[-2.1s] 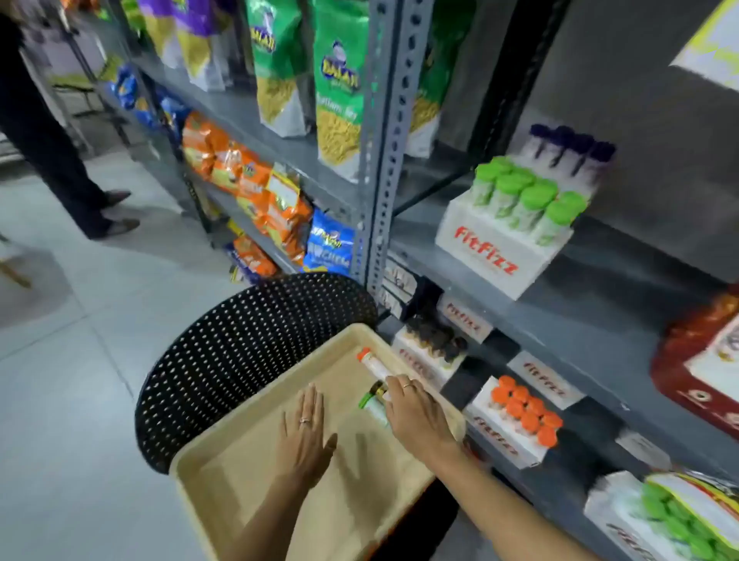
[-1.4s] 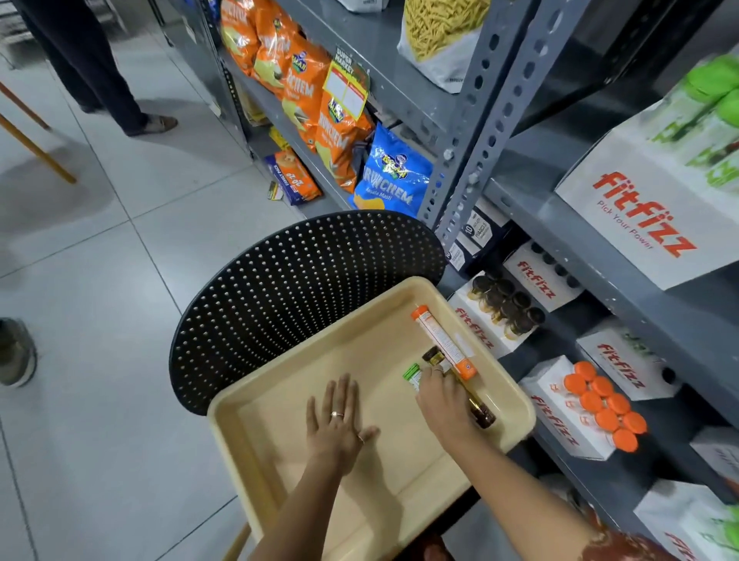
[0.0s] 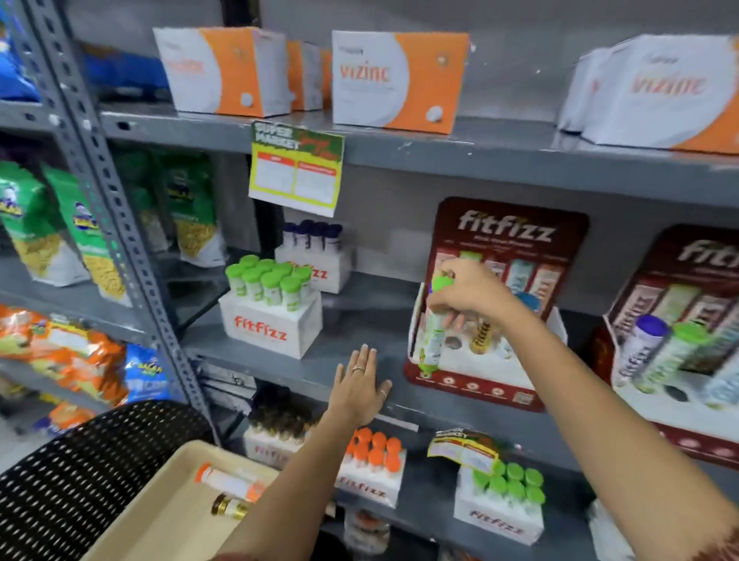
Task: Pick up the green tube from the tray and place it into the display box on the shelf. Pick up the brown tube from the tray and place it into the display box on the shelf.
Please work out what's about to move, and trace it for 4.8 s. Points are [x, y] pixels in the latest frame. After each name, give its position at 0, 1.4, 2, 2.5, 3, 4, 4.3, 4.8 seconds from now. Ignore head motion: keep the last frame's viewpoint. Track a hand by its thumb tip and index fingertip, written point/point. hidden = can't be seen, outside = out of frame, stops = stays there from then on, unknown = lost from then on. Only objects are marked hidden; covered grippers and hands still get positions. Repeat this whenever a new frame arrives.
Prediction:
green-capped white tube: [434, 327] [457, 323] [457, 317] stops
brown and gold tube: [232, 508] [232, 508] [232, 508] [232, 508] [218, 505] [343, 389] [496, 359] [690, 369]
left hand: [387, 377]/[370, 345] [390, 381]/[373, 353] [303, 399]/[287, 373] [197, 531]/[176, 502] outside/[163, 557] [307, 428]/[292, 395] [437, 397]/[424, 361] [602, 441]/[593, 393]
right hand: [434, 307]/[433, 296] [454, 304]/[459, 278] [373, 322]/[363, 306] [230, 456]/[228, 453] [233, 524]/[232, 512] [326, 374]/[345, 362] [483, 339]/[506, 336] [686, 350]/[685, 337]

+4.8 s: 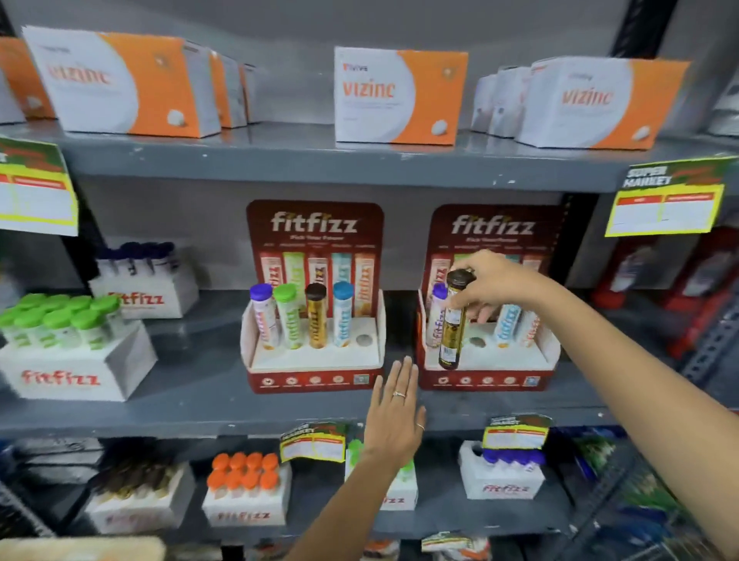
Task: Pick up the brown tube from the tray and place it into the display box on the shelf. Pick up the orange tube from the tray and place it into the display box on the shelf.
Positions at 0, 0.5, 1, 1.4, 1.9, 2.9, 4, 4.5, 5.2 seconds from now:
brown and gold tube: [454, 320] [490, 307] [485, 308] [488, 313] [487, 317] hidden hidden hidden [469, 313]
orange-capped white tube: outside outside outside outside outside outside outside [37, 543] [209, 324]
left hand: [421, 398]/[411, 359] [431, 400]/[404, 368] [439, 397]/[407, 367] [438, 401]/[407, 366] [442, 398]/[408, 366] [129, 523]/[128, 536] outside outside [208, 430]/[180, 396]
right hand: [449, 306]/[449, 296] [456, 273]/[479, 281] [478, 285]/[481, 278] [483, 299]/[487, 284] [485, 310]/[489, 297] [167, 399]/[160, 396] outside outside/[56, 545] [175, 341]/[193, 333]

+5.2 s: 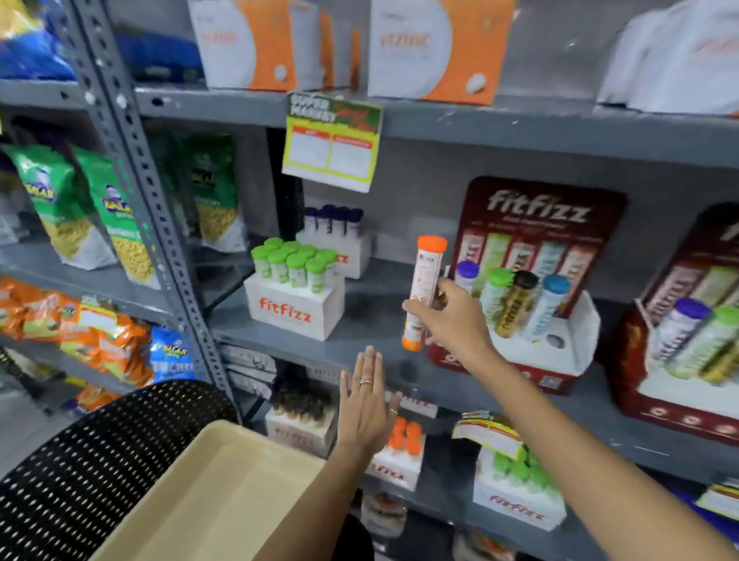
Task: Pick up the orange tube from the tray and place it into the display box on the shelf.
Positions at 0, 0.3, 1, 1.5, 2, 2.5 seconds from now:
orange-capped white tube: [423, 293] [539, 281] [605, 294] [586, 312] [580, 314] [576, 318]
left hand: [396, 388]/[374, 350] [451, 377]/[420, 343] [458, 378]/[422, 348] stops
right hand: [404, 302]/[416, 298] [507, 274]/[520, 276] [570, 264]/[603, 264] [568, 287]/[586, 276] [562, 296]/[582, 273] [559, 306]/[570, 284]

